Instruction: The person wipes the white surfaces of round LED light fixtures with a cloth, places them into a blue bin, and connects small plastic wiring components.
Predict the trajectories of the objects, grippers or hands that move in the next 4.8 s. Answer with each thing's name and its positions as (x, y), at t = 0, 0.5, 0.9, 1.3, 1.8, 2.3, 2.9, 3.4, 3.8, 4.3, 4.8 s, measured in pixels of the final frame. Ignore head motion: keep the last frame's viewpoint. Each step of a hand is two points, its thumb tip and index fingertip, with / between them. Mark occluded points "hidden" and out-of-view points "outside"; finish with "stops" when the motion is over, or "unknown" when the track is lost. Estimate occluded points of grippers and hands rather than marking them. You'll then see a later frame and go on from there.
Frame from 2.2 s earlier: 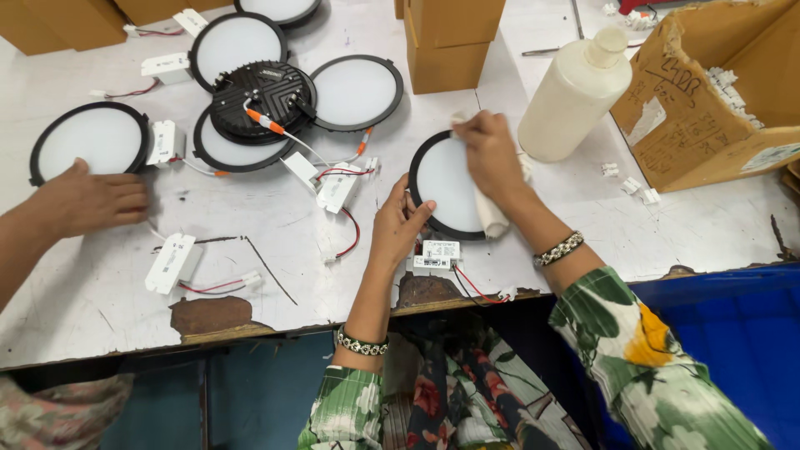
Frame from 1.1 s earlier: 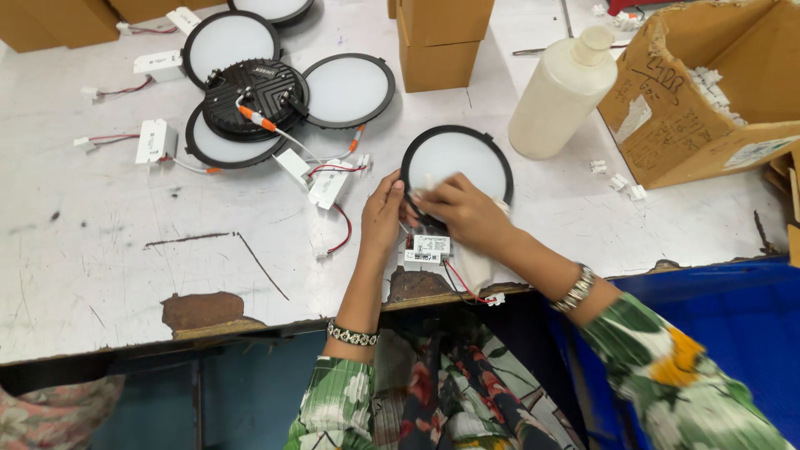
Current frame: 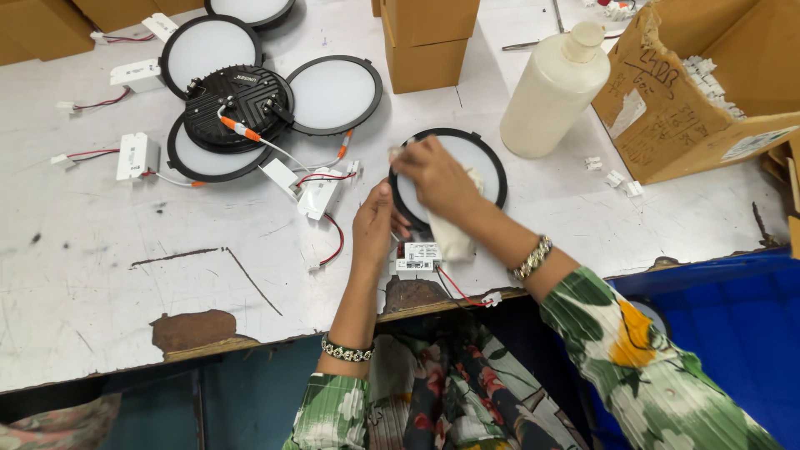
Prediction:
round black-rimmed LED light: (448, 183) (448, 181) (446, 182) (449, 181) (461, 192) (461, 192) (459, 192) (454, 190) (452, 187) stops
off-white wiping cloth: (450, 231) (481, 278) (454, 261) (455, 269) (479, 299) (457, 265) (461, 251) (516, 236) (508, 219) (516, 301) (510, 298)
left hand: (385, 185)/(401, 177) (381, 184)/(400, 178) (383, 187)/(403, 180) (377, 184)/(399, 181) (407, 196)/(409, 185) stops
right hand: (414, 176)/(392, 159) (460, 233)/(428, 220) (430, 211)/(403, 198) (421, 221)/(395, 209) (450, 257)/(425, 255) (443, 219)/(419, 204) (442, 202)/(417, 189) (509, 182)/(495, 162) (493, 162)/(473, 145) (500, 249)/(486, 231) (495, 248)/(482, 233)

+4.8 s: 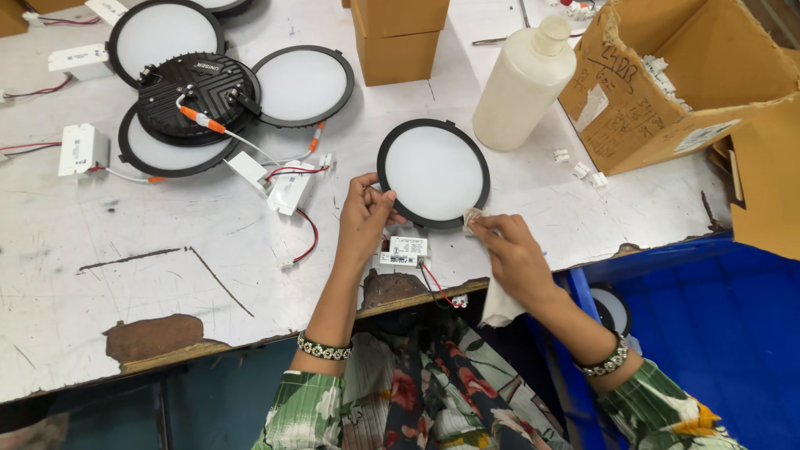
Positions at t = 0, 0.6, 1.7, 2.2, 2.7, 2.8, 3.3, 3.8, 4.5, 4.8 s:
round black-rimmed LED light: (434, 174) (438, 183) (21, 247) hidden hidden hidden hidden hidden hidden hidden
round black-rimmed LED light: hidden hidden hidden hidden hidden hidden outside outside (683, 353) (779, 273)
off-white wiping cloth: (498, 290) (516, 262) (513, 260) (536, 271) (585, 245) (585, 245) (585, 245) (585, 245) (516, 218) (465, 197)
white LED driver box with wires: hidden hidden hidden hidden hidden hidden hidden hidden outside (680, 390)
left hand: (393, 191)/(384, 180) (396, 191)/(379, 177) (37, 266)/(31, 272) unknown
right hand: (480, 240)/(467, 226) (514, 210)/(499, 196) (507, 213)/(498, 194) (509, 228)/(519, 194) (656, 281)/(675, 262) (690, 340)/(706, 329) outside outside (724, 370)/(731, 348) outside

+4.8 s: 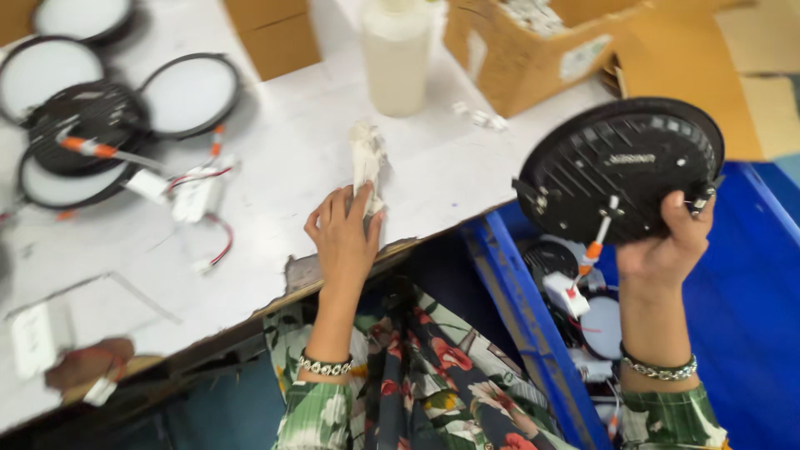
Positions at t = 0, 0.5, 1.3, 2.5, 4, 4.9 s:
round black-rimmed LED light: (620, 170) (348, 148) (310, 85) stops
off-white wiping cloth: (368, 162) (269, 194) (270, 142) (359, 107) stops
small white wire connector: (498, 124) (498, 124) (498, 124) (523, 128) (414, 191) (418, 216)
white LED driver box with wires: (565, 294) (502, 224) (413, 266) (413, 266) (353, 178) (378, 182)
left hand: (378, 217)/(365, 187) (289, 214)/(265, 199) (299, 159)/(247, 132) (377, 323)/(379, 308) (346, 160)/(352, 148) (392, 209)/(385, 203)
right hand: (668, 194)/(686, 156) (382, 174)/(363, 153) (450, 250)/(443, 242) (514, 134)/(519, 119) (423, 186)/(411, 184) (420, 224)/(414, 215)

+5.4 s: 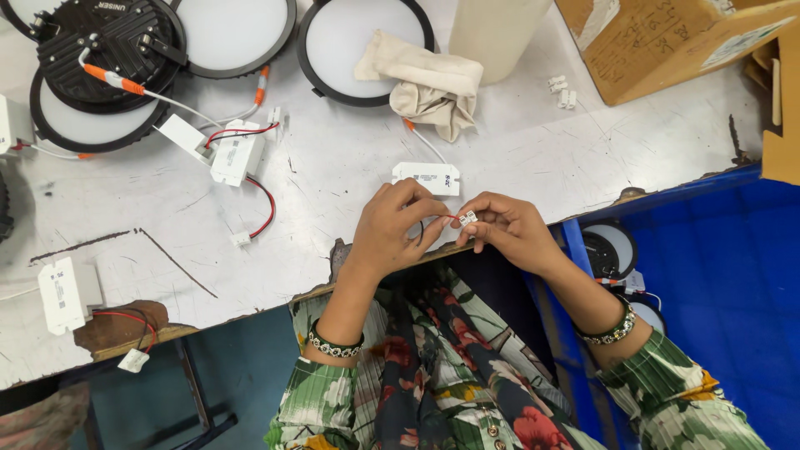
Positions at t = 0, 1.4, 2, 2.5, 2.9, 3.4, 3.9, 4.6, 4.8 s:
round black-rimmed LED light: (366, 45) (366, 45) (366, 45) (366, 45) (366, 45) (366, 45) (354, 47) (386, 177) (393, 187)
off-white wiping cloth: (425, 82) (425, 82) (425, 82) (425, 82) (425, 82) (425, 82) (388, 92) (473, 148) (452, 135)
small white wire connector: (468, 219) (456, 221) (458, 221) (461, 223) (463, 222) (428, 257) (428, 257) hidden hidden
white LED driver box with wires: (426, 179) (424, 189) (428, 187) (426, 188) (428, 187) (408, 183) (408, 183) (420, 274) (418, 308)
left hand: (445, 222)/(441, 215) (438, 210)/(433, 203) (448, 220)/(439, 214) (453, 225)/(444, 220) (457, 229)/(448, 222) (337, 137)/(329, 122) (338, 64)/(295, 65) (347, 182)/(323, 157) (346, 183)/(333, 157)
right hand: (469, 227)/(460, 218) (457, 227)/(445, 216) (464, 220)/(454, 217) (464, 221)/(456, 220) (464, 223)/(461, 222) (463, 167)/(467, 147) (405, 155)/(401, 129) (503, 175)/(512, 145) (485, 178)/(471, 158)

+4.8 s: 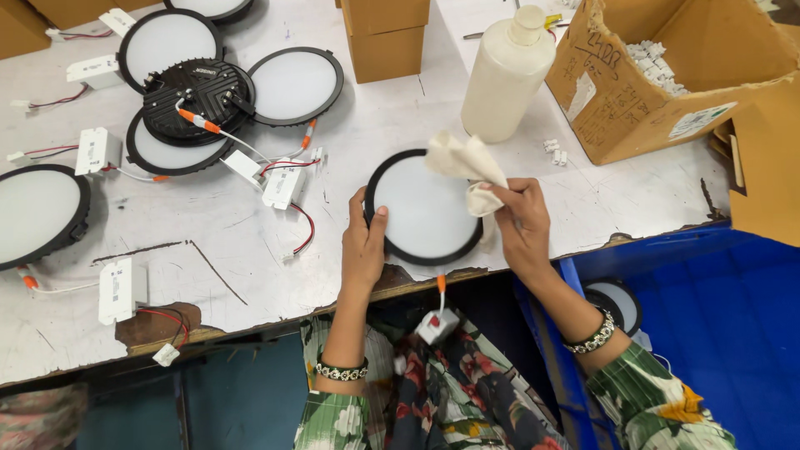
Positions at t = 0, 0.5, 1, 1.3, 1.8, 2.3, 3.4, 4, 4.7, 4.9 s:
round black-rimmed LED light: (424, 206) (435, 229) (435, 219) (431, 224) (437, 222) (431, 224) (434, 224) (433, 226) (434, 223) (443, 221)
off-white wiping cloth: (472, 170) (453, 192) (370, 193) (414, 168) (365, 206) (439, 196) (439, 196) (439, 196) (426, 184) (407, 219)
white LED driver box with wires: (436, 325) (424, 312) (424, 313) (422, 314) (434, 324) (424, 321) (427, 316) (426, 318) (428, 314) (434, 314)
left hand: (383, 206)/(372, 187) (383, 210)/(383, 195) (373, 207)/(379, 195) (373, 203)/(381, 191) (384, 213)/(387, 209) (372, 205)/(379, 192) (375, 204)/(382, 193) (375, 205)/(383, 194) (376, 205)/(381, 194) (380, 210)/(382, 202)
right hand: (498, 207)/(487, 189) (484, 222)/(471, 207) (413, 231)/(398, 215) (444, 197)/(437, 188) (406, 237)/(398, 227) (470, 287)/(460, 226) (447, 439)/(419, 403) (455, 425)/(428, 394) (450, 226)/(440, 195) (448, 253)/(433, 242)

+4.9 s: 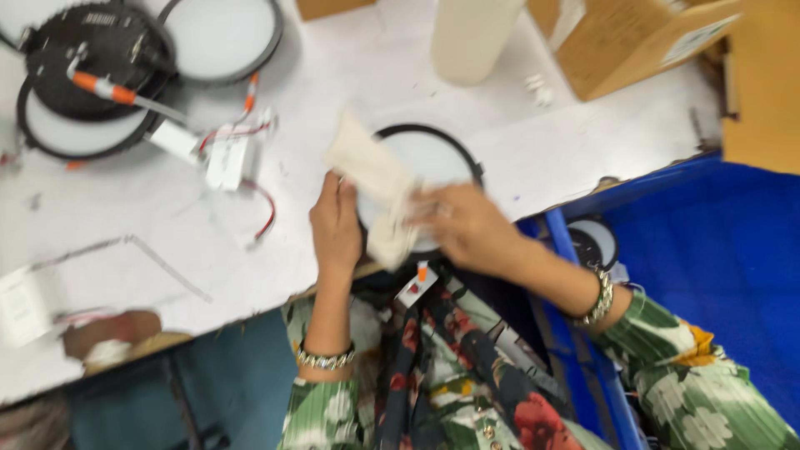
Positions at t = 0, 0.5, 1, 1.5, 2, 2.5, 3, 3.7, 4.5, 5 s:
off-white wiping cloth: (379, 190) outside outside (448, 23) outside (379, 181) (450, 207) (433, 251) (379, 224) (365, 197)
white LED driver box with wires: (416, 286) (419, 291) (413, 291) (413, 293) (410, 296) (413, 292) (406, 285) (408, 293) (431, 301) (415, 289)
white plastic bottle: (474, 35) (474, 35) (470, 9) (437, 49) (443, 91) stops
left hand: (347, 183)/(349, 172) (349, 175)/(353, 164) (346, 178)/(351, 164) (345, 177)/(349, 163) (347, 178)/(354, 165) (344, 180)/(349, 163) (342, 171)/(356, 161) (343, 176)/(356, 169) (331, 176)/(354, 165) (318, 180)/(348, 165)
right hand: (428, 227)/(410, 216) outside (450, 23)/outside (431, 86)/(444, 25) outside (382, 235)/(370, 204) (452, 252)/(439, 226) (449, 273)/(427, 261) (381, 238)/(363, 220) (364, 220)/(359, 207)

